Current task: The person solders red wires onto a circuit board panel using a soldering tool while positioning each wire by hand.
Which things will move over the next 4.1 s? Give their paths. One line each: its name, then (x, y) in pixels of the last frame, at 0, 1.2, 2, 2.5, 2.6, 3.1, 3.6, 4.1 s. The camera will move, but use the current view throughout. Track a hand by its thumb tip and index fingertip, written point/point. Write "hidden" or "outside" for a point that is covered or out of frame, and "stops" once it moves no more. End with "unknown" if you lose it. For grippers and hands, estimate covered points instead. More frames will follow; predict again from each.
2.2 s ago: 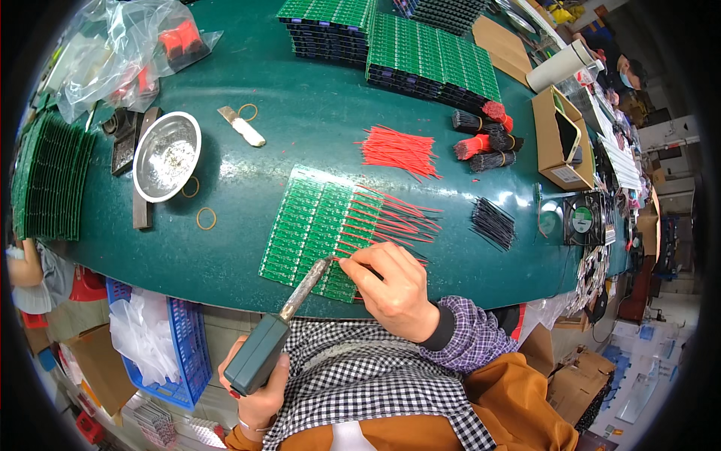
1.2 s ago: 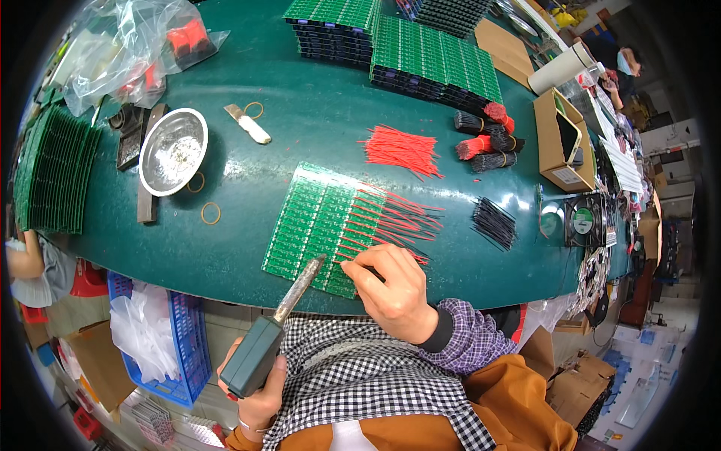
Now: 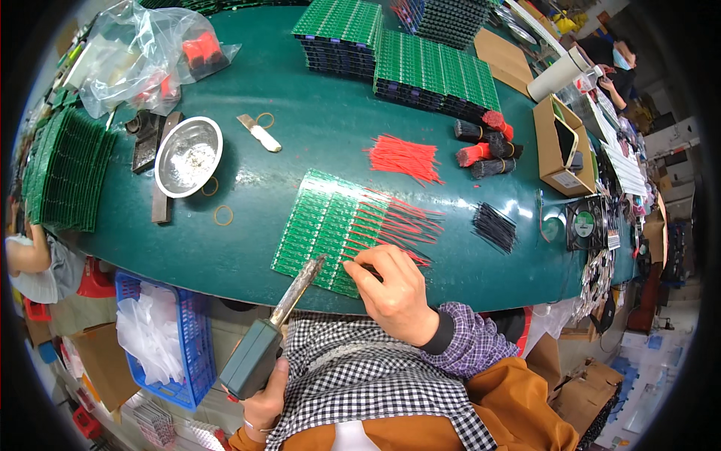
grey-green soldering gun: (257, 351) (268, 323) (267, 292) (258, 272) (258, 273) (253, 268) (272, 264) (272, 268)
left hand: (284, 364)/(272, 354) (293, 339)/(274, 325) (291, 305)/(274, 294) (282, 281)/(277, 280) (282, 278)/(279, 281) (278, 280)/(272, 270) (293, 282)/(277, 260) (291, 282)/(275, 262)
right hand: (359, 277)/(352, 267) (366, 286)/(357, 275) (341, 367)/(317, 370) (338, 354)/(320, 347) (337, 355)/(319, 348) (338, 354)/(334, 345) stops

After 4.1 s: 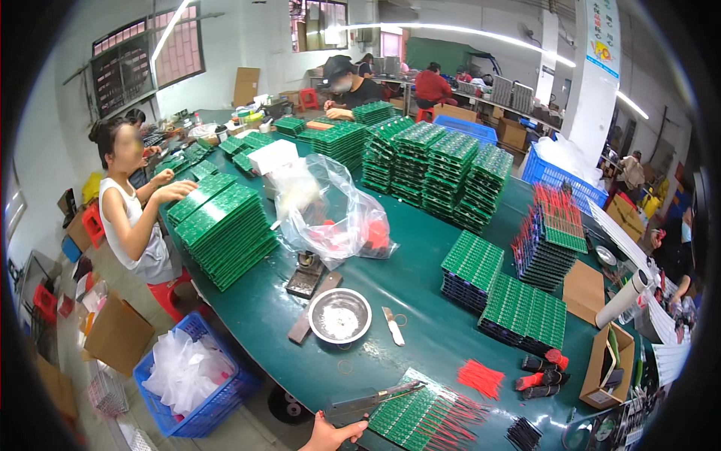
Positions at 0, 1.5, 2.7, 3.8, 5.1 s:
grey-green soldering gun: (356, 409) (340, 397) (343, 403) (337, 400) outside
few red wires: hidden hidden hidden (473, 363) (411, 434)
left hand: (364, 424)/(360, 407) (349, 418)/(342, 392) (353, 425)/(348, 401) (349, 420)/(343, 396) outside
right hand: outside (481, 409)/(485, 398) (474, 371)/(476, 370) (476, 366)/(477, 364) (423, 443)/(419, 434)

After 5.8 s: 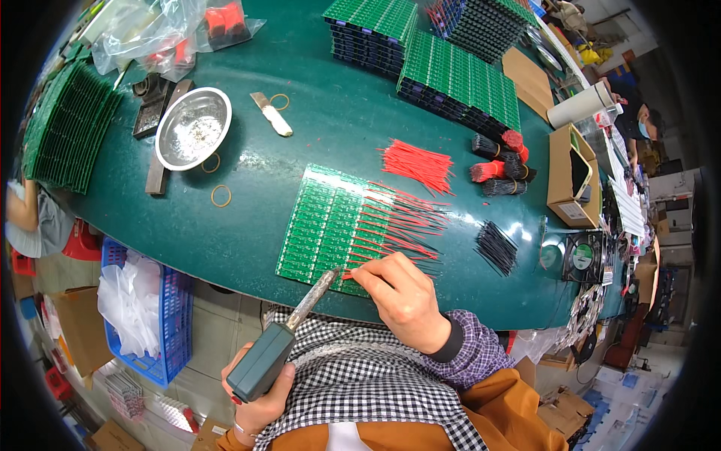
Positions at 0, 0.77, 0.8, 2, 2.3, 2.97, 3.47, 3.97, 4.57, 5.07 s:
grey-green soldering gun: (267, 354) (259, 360) (259, 360) (267, 360) (267, 359) (257, 366) (258, 368) (265, 366) (255, 371) (253, 368)
left hand: (289, 369)/(276, 355) (284, 373)/(272, 360) (284, 373)/(271, 360) (288, 375)/(275, 361) (288, 375)/(276, 362) (282, 376)/(268, 361) (281, 379)/(267, 364) (286, 379)/(273, 365) (279, 383)/(268, 371) (279, 377)/(264, 363)
right hand: (372, 285)/(360, 273) (371, 286)/(359, 273) (371, 286)/(359, 272) (363, 290)/(355, 279) (362, 290)/(356, 280) (364, 290)/(357, 278) (362, 302)/(354, 285) (362, 297)/(354, 287) (363, 303)/(356, 286) (365, 297)/(360, 286)

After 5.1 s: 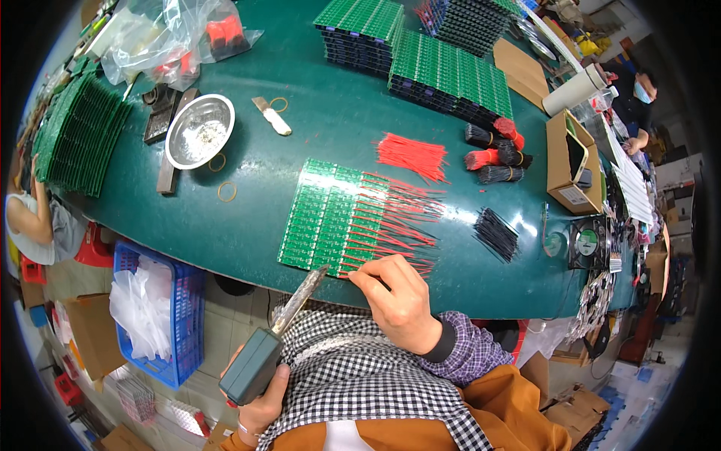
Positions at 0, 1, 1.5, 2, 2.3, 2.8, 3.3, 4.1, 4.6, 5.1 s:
grey-green soldering gun: (257, 360) (278, 326) (273, 313) (289, 305) (298, 303) (306, 301) (239, 297) (220, 299) stops
small bunch of black wires: hidden hidden hidden hidden hidden hidden hidden (485, 223) (481, 213) (434, 208)
left hand: (282, 368)/(268, 354) (302, 347)/(283, 330) (304, 330)/(284, 311) (320, 331)/(306, 311) (328, 332)/(316, 314) (334, 327)/(317, 310) (248, 316)/(220, 294) (256, 320)/(243, 297) (256, 314)/(232, 287) (256, 313)/(225, 283)
right hand: (364, 286)/(357, 274) (378, 221)/(376, 195) (560, 217)/(566, 200) (501, 234)/(504, 215) (497, 229)/(499, 215) (492, 230)/(495, 221) (498, 234)/(500, 227) (494, 230)/(490, 225) (491, 226)/(489, 223) (458, 218)/(460, 218)

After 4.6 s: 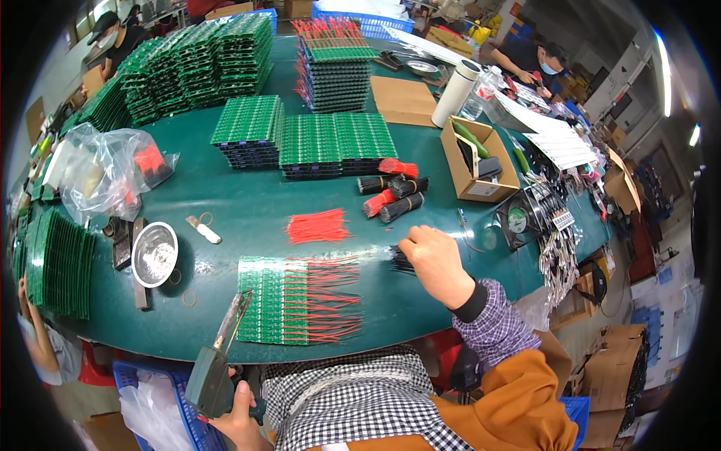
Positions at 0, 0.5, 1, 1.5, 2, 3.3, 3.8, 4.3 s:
grey-green soldering gun: (212, 375) (211, 374) (221, 355) (245, 348) (250, 343) (246, 352) stops
small bunch of black wires: (398, 247) (359, 258) (295, 262) (294, 264) (293, 265) (293, 272) stops
left hand: (240, 384)/(216, 367) (239, 383)/(210, 365) (249, 366)/(225, 346) (267, 358)/(251, 349) (270, 355)/(253, 346) (267, 363)/(251, 352) stops
right hand: (411, 253)/(409, 252) (382, 258)/(383, 257) (312, 271)/(299, 261) (312, 278)/(298, 264) (312, 280)/(298, 265) (311, 287)/(298, 271) stops

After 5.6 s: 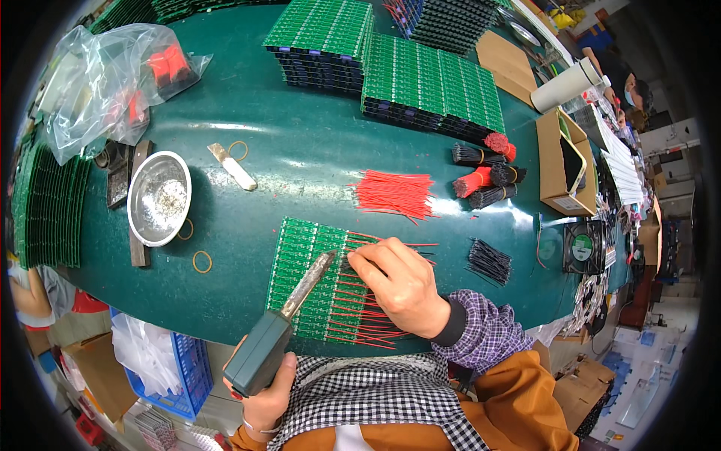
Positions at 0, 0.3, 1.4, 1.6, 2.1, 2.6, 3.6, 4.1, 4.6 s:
grey-green soldering gun: (264, 345) (262, 346) (272, 346) (263, 350) (260, 353) (268, 353) (261, 358) (270, 358) (261, 363)
small bunch of black wires: (348, 254) (348, 254) (346, 260) (347, 259) (345, 267) (343, 268) (344, 275) stops
left hand: (289, 360)/(269, 344) (287, 360)/(267, 346) (294, 361)/(277, 346) (289, 365)/(273, 349) (288, 365)/(269, 350) (291, 367)/(275, 352) (287, 372)/(270, 357) (292, 372)/(277, 358) (287, 376)/(272, 362)
right hand: (365, 277)/(356, 256) (367, 275)/(356, 257) (367, 283)/(355, 261) (367, 283)/(355, 261) (367, 287)/(353, 268) (364, 290)/(353, 269) (364, 295)/(353, 277) stops

